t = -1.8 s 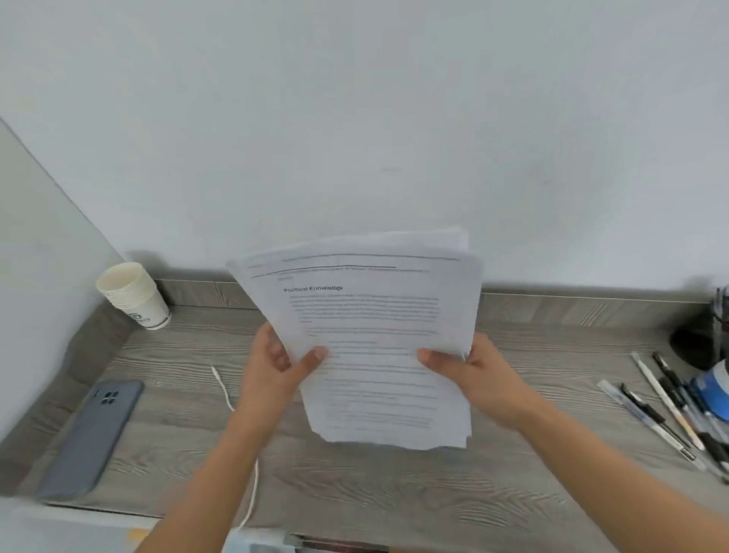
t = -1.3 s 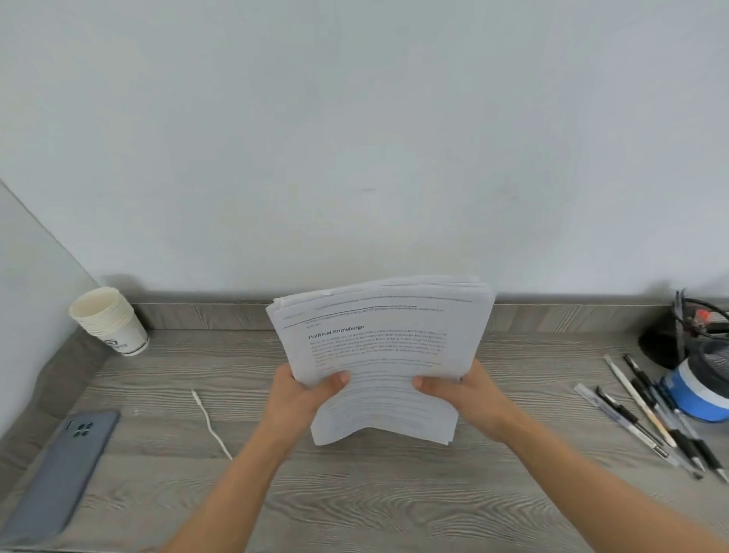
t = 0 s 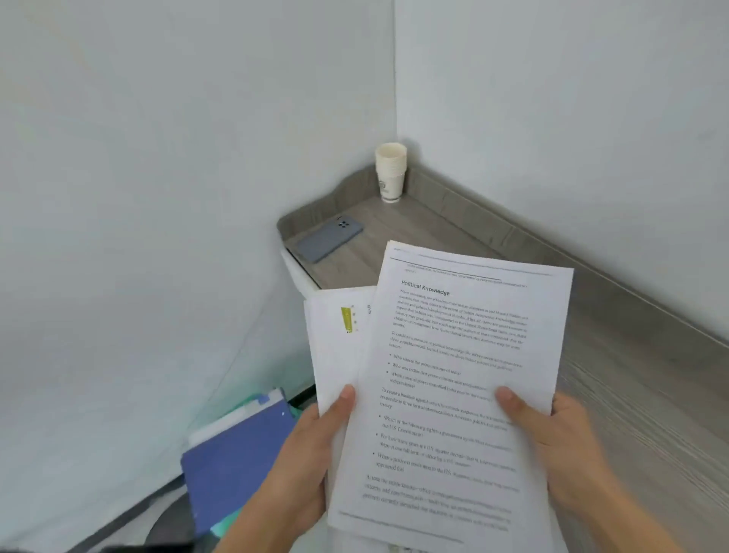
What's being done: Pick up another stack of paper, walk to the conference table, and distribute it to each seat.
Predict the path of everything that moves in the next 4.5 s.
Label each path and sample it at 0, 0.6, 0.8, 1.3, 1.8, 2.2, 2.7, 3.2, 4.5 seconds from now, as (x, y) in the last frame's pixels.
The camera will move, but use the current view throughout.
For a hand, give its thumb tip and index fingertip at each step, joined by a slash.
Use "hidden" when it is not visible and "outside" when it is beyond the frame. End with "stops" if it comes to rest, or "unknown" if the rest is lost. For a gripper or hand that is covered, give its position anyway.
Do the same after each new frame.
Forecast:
stack of printed paper: (347, 376) outside hidden hidden hidden hidden hidden hidden hidden
paper packet with English text: (461, 399) outside outside hidden hidden hidden hidden hidden hidden
right hand: (501, 394)/(491, 390) outside outside unknown

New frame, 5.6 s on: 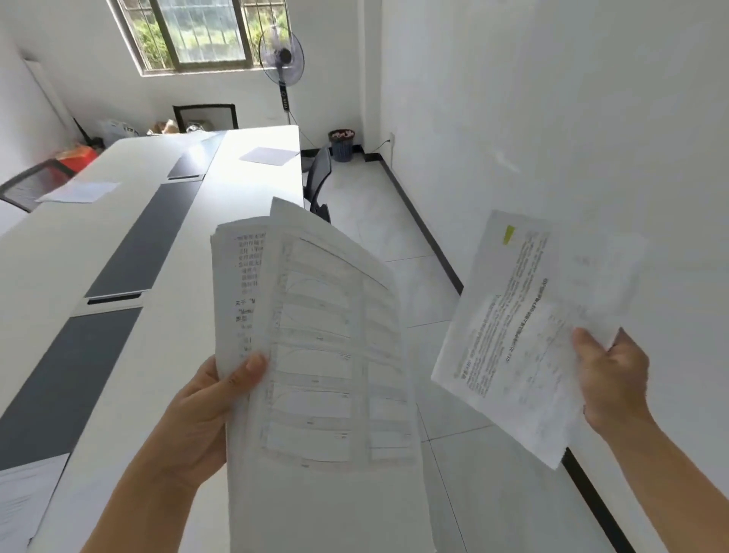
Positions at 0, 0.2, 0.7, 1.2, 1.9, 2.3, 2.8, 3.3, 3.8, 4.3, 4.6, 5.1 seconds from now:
stack of printed paper: (325, 393) (393, 338) (445, 282) (429, 243) (322, 201) (288, 181) (269, 199) (229, 233) (227, 281) (219, 301) (216, 292) (262, 209)
paper packet with a grid of charts: (339, 382) (401, 346) (439, 312) (423, 276) (368, 240) (327, 219) (281, 242) (249, 269) (227, 289) (246, 319) (248, 325) (198, 363)
paper packet with a purple and yellow stripe: hidden hidden hidden hidden hidden hidden hidden hidden hidden (218, 297) (216, 290) (265, 204)
left hand: (261, 357)/(296, 346) (313, 300)/(342, 290) (397, 272)/(403, 278) (386, 229)/(394, 233) (314, 183)/(329, 195) (308, 180)/(310, 182) (276, 197)/(279, 191) (205, 236)/(227, 216) (199, 269)/(198, 274) (189, 319)/(185, 305) (193, 305)/(191, 293) (242, 189)/(241, 211)
right hand: (575, 328)/(570, 313) (479, 326)/(468, 319) (499, 231)/(469, 245) (451, 223)/(446, 218) (375, 195)/(373, 205) (335, 173)/(331, 180) (286, 183)/(279, 191) (245, 211)/(239, 223) (220, 230)/(217, 234) (237, 272)/(232, 273) (235, 274)/(228, 270) (269, 200)/(269, 218)

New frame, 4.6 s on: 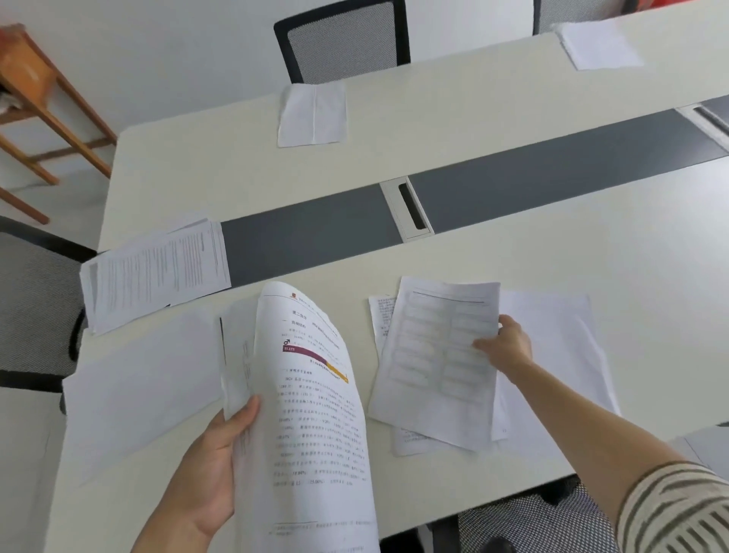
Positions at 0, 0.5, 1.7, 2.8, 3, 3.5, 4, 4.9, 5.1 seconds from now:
stack of printed paper: (303, 422) (563, 462) outside outside outside outside outside outside outside
paper packet with a grid of charts: (439, 365) (392, 342) stops
paper packet with a purple and yellow stripe: (312, 416) outside hidden outside outside outside outside outside outside
left hand: (262, 398)/(286, 382) (559, 439)/(529, 400) outside outside outside outside outside outside outside
right hand: (476, 345)/(487, 324) (627, 461)/(578, 445) outside outside outside outside outside outside outside

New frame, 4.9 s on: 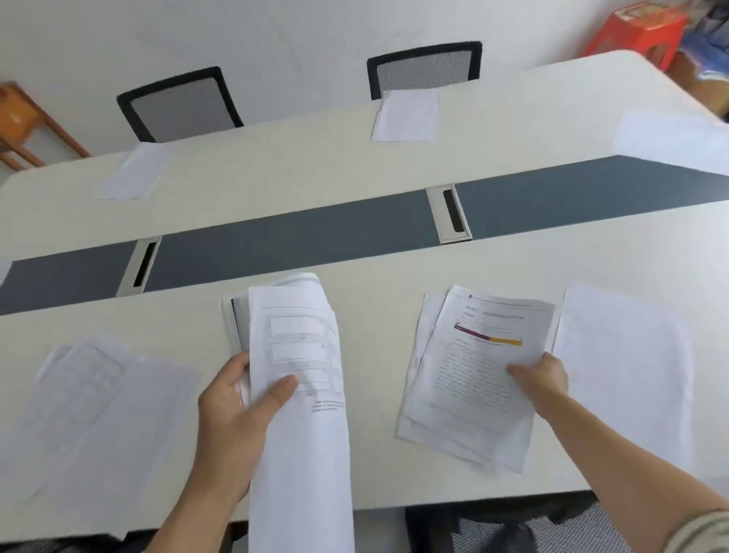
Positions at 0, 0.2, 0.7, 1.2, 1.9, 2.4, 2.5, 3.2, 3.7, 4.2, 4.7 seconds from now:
stack of printed paper: (298, 416) (349, 402) (725, 544) outside outside outside outside outside outside outside outside
paper packet with half-page charts: (302, 410) (352, 398) outside outside outside outside outside outside outside outside outside
left hand: (294, 378)/(284, 358) (350, 378)/(338, 344) (637, 429)/(643, 410) outside outside outside outside outside outside outside outside
right hand: (512, 369)/(521, 363) (517, 355)/(540, 343) outside unknown

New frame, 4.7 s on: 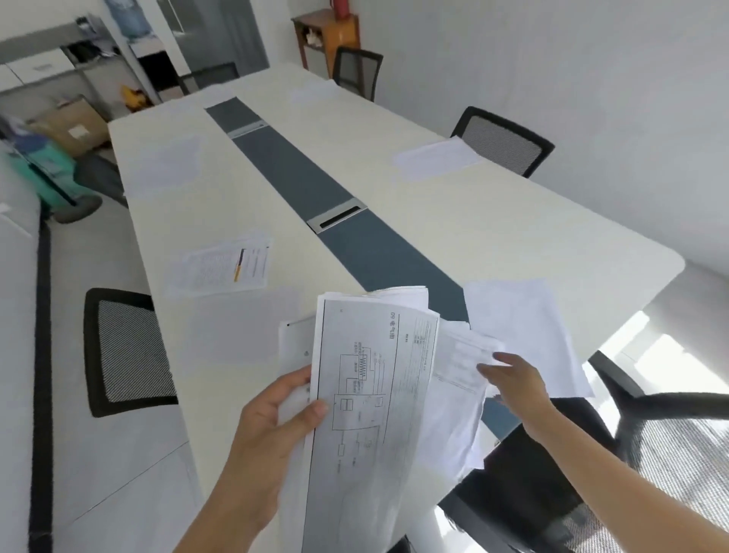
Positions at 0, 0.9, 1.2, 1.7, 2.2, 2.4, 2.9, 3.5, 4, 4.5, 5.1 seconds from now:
stack of printed paper: (359, 416) (722, 528) outside outside outside outside outside outside outside (680, 98) (602, 137)
paper packet with a circuit diagram: (364, 416) outside hidden hidden outside outside outside outside outside outside (592, 78)
left hand: (330, 405)/(332, 370) (628, 445)/(673, 468) outside outside outside outside outside outside outside (684, 102)/(678, 93) (606, 144)/(599, 136)
right hand: (476, 364)/(489, 357) outside outside outside outside outside outside outside outside (696, 104)/(683, 112) (543, 111)/(533, 109)

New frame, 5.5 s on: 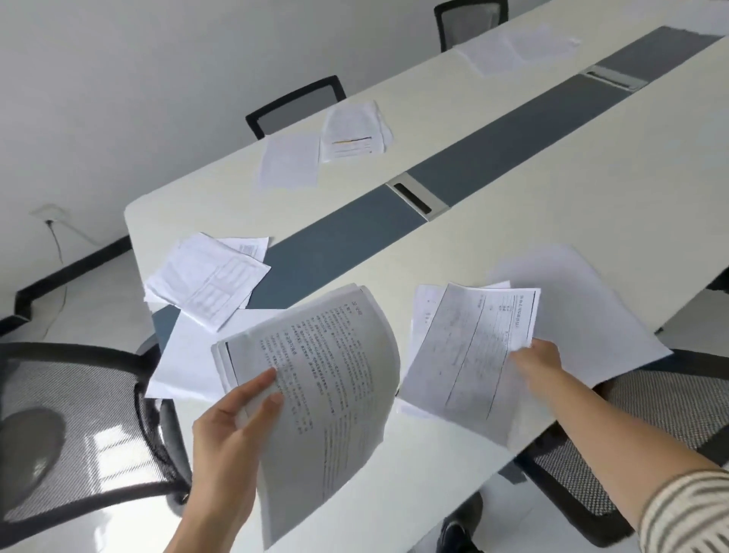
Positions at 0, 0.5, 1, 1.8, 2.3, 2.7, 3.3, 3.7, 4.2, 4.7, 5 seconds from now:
stack of printed paper: (316, 393) (344, 404) (337, 405) (418, 384) (460, 387) (637, 416) outside outside outside outside outside
paper packet with a circuit diagram: (469, 357) (478, 353) (510, 350) (563, 296) (563, 296) (563, 296) (563, 296) (563, 296) hidden hidden hidden
left hand: (278, 397)/(279, 377) (303, 404)/(301, 381) (295, 398)/(295, 375) (386, 358)/(375, 326) (406, 357)/(423, 357) (574, 345)/(587, 359) outside outside outside outside outside
right hand: (516, 361)/(511, 355) (519, 347)/(516, 345) (558, 341)/(557, 334) (476, 346)/(470, 351) (513, 345)/(497, 342) outside/(725, 420) outside outside outside outside outside

